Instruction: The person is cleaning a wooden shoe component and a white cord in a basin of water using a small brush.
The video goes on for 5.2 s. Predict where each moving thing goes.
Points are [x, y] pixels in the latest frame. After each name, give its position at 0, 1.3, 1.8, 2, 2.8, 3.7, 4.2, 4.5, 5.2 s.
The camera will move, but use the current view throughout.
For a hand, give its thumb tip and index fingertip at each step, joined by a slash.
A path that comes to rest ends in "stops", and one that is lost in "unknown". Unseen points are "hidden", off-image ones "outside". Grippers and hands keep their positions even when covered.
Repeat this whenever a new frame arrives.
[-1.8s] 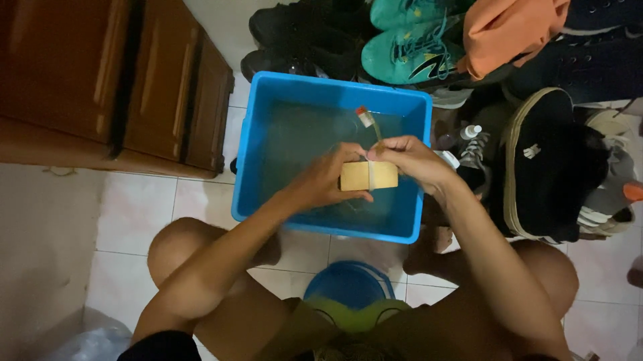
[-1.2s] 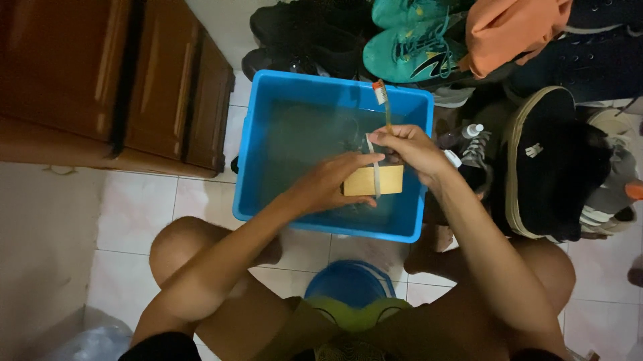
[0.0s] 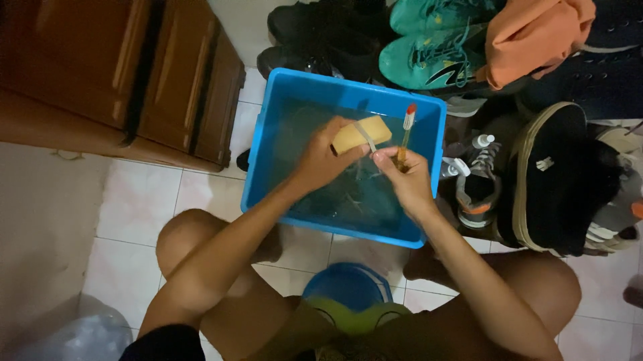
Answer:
wooden block brush: [362, 135] [331, 102] [305, 84] [300, 78] [344, 126] [368, 148] [372, 155] [371, 156] [373, 162]
red-tipped toothbrush: [405, 138] [382, 154] [382, 171] [381, 173] [394, 174] [397, 156] [393, 159] [407, 146] [386, 164]
white shoelace: [367, 139] [352, 131] [338, 128] [335, 124] [346, 128] [368, 148] [372, 153] [373, 157] [374, 161]
left hand: [368, 150]/[358, 127] [342, 104]/[325, 107] [315, 87]/[300, 86] [306, 82]/[291, 78] [352, 147]/[340, 115] [370, 165]/[361, 138] [375, 169]/[370, 142] [372, 173]/[370, 145] [369, 179]/[372, 156]
right hand: [374, 153]/[376, 152] [369, 165]/[370, 172] [374, 184]/[373, 188] [376, 185]/[374, 193] [412, 192]/[411, 203] [408, 155]/[408, 164] [405, 159]/[406, 164] [423, 145]/[422, 151] [394, 165]/[394, 166]

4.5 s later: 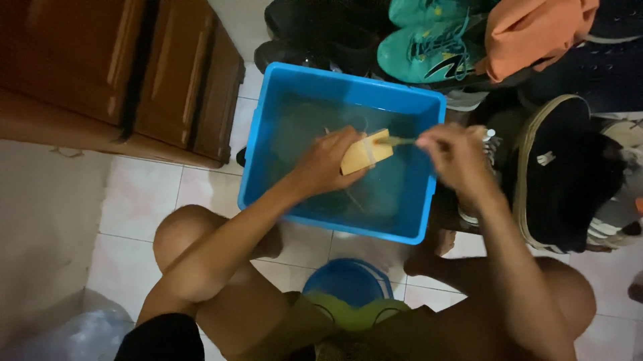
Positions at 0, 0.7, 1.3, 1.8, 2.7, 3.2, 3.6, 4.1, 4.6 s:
red-tipped toothbrush: [404, 141] [383, 160] [405, 140] [402, 145] [387, 156] [386, 157] [399, 151] [395, 154] [398, 146]
right hand: [420, 140]/[419, 146] [390, 160]/[391, 162] [415, 141]/[417, 144] [415, 145]/[418, 147] [396, 156]/[399, 161] [398, 159]/[400, 164] [409, 154]/[412, 155] [408, 156]/[411, 159] [407, 147]/[412, 149]

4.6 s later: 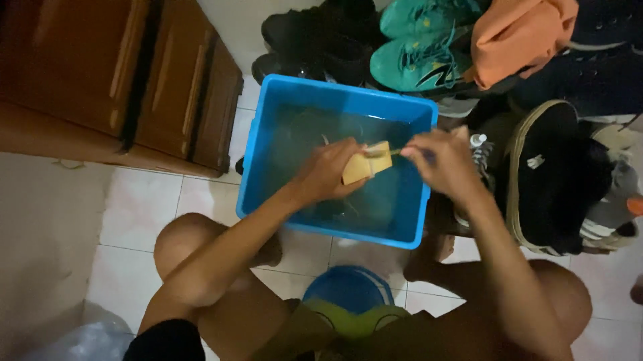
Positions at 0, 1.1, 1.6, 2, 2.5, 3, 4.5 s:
wooden block brush: [368, 162] [378, 184] [377, 185] [375, 188] [350, 139] [355, 139] [341, 140]
red-tipped toothbrush: [392, 152] [382, 133] [388, 117] [386, 110] [406, 136] [392, 141] [394, 150]
white shoelace: [370, 165] [380, 183] [379, 178] [377, 176] [353, 139] [357, 142] [342, 141]
left hand: [368, 177]/[367, 153] [374, 208]/[373, 166] [377, 209]/[381, 163] [371, 211]/[380, 168] [362, 160]/[345, 123] [357, 155]/[347, 130] [345, 158]/[336, 129]
right hand: [401, 152]/[406, 155] [378, 157]/[379, 169] [374, 144]/[375, 152] [370, 137]/[371, 142] [387, 139]/[370, 150] [364, 159]/[367, 159] [420, 171]/[408, 159]

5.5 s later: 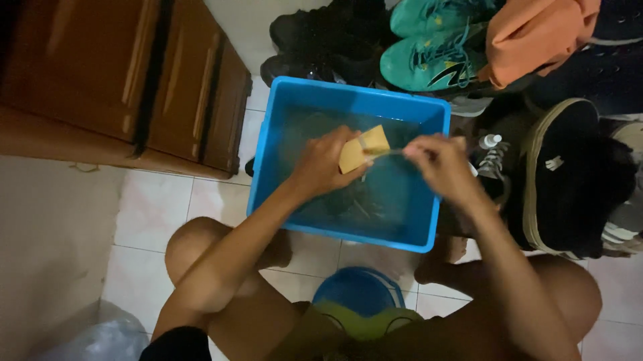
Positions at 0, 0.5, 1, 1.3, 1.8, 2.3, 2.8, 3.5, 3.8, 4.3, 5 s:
wooden block brush: [364, 148] [367, 167] [369, 171] [368, 172] [365, 169] [366, 167] [366, 155] [367, 157] [366, 154] [364, 152] [365, 158]
red-tipped toothbrush: [392, 151] [396, 161] [389, 166] [396, 156] [391, 163] [388, 156] [389, 150] [381, 159] [386, 156] [381, 163] [378, 169]
white shoelace: [364, 147] [368, 168] [370, 172] [371, 172] [366, 170] [369, 169] [369, 157] [369, 159] [367, 154] [364, 151] [365, 158]
left hand: [370, 163]/[358, 139] [370, 183]/[365, 156] [371, 190]/[367, 163] [370, 189]/[370, 164] [368, 188]/[365, 162] [367, 184]/[367, 158] [370, 175]/[362, 146] [370, 173]/[362, 145] [372, 171]/[363, 145] [366, 169]/[358, 142] [367, 178]/[360, 146]
right hand: [401, 151]/[404, 157] [410, 155]/[410, 161] [401, 162]/[404, 167] [410, 152]/[414, 158] [403, 158]/[406, 162] [396, 154]/[403, 159] [401, 154]/[407, 159] [391, 156]/[399, 162] [395, 156]/[403, 160] [392, 164]/[399, 168] [387, 170]/[394, 176]

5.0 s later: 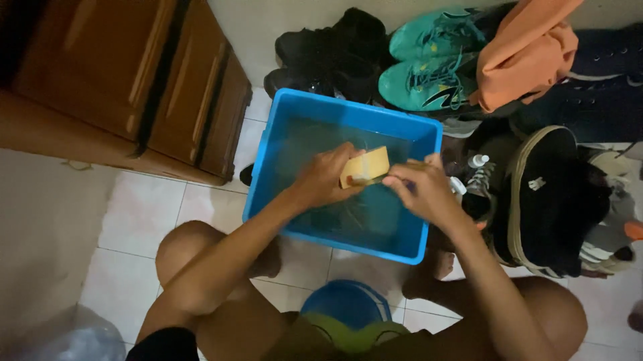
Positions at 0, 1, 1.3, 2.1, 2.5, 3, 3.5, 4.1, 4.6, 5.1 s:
wooden block brush: [365, 167] [375, 187] [379, 194] [378, 195] [379, 193] [382, 199] [381, 199] [364, 158] stops
red-tipped toothbrush: [376, 179] [396, 142] [386, 151] [386, 149] [388, 152] [392, 144] [392, 140] [411, 150] [402, 162] [379, 167]
white shoelace: [365, 167] [376, 187] [381, 193] [380, 195] [381, 194] [384, 195] [383, 194] [366, 158] [369, 157] [365, 164]
left hand: [366, 187]/[360, 156] [373, 209]/[374, 165] [376, 216]/[371, 178] [376, 216]/[371, 178] [377, 215]/[371, 176] [380, 224]/[380, 179] [377, 222]/[388, 182] [373, 178]/[359, 143] [373, 175]/[361, 143] [368, 162]/[359, 155]
right hand: [384, 180]/[391, 186] [386, 156]/[392, 170] [377, 172]/[383, 187] [378, 174]/[384, 187] [384, 178]/[383, 181] [378, 172]/[379, 172] [380, 164]/[376, 166] [398, 153]/[385, 177] [372, 170]/[370, 171] [369, 171]/[372, 184]

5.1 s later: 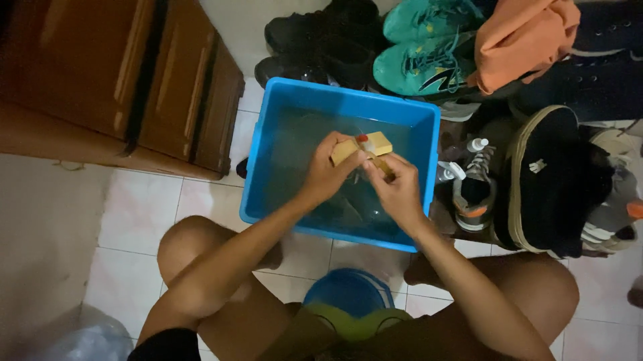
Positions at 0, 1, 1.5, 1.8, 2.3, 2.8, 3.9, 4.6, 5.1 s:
wooden block brush: [361, 148] [341, 131] [357, 149] [359, 155] [358, 157] [361, 161] [359, 158] [364, 165] [374, 179]
red-tipped toothbrush: [376, 157] [396, 154] [380, 153] [386, 153] [381, 161] [377, 163] [390, 156] [405, 128] [387, 131]
white shoelace: [362, 155] [341, 131] [358, 150] [360, 157] [359, 158] [362, 161] [359, 159] [364, 165] [375, 179]
left hand: [364, 153]/[354, 146] [351, 149]/[332, 123] [363, 165]/[351, 139] [364, 170]/[349, 146] [364, 171]/[351, 145] [366, 177]/[360, 149] [364, 178]/[353, 149] [366, 186]/[364, 151] [373, 203]/[361, 165]
right hand: [366, 162]/[369, 175] [404, 173]/[409, 182] [400, 157]/[388, 154] [405, 154]/[395, 150] [399, 160]/[396, 162] [393, 162]/[392, 166] [408, 154]/[411, 163] [413, 133]/[407, 148] [371, 163]/[371, 160]

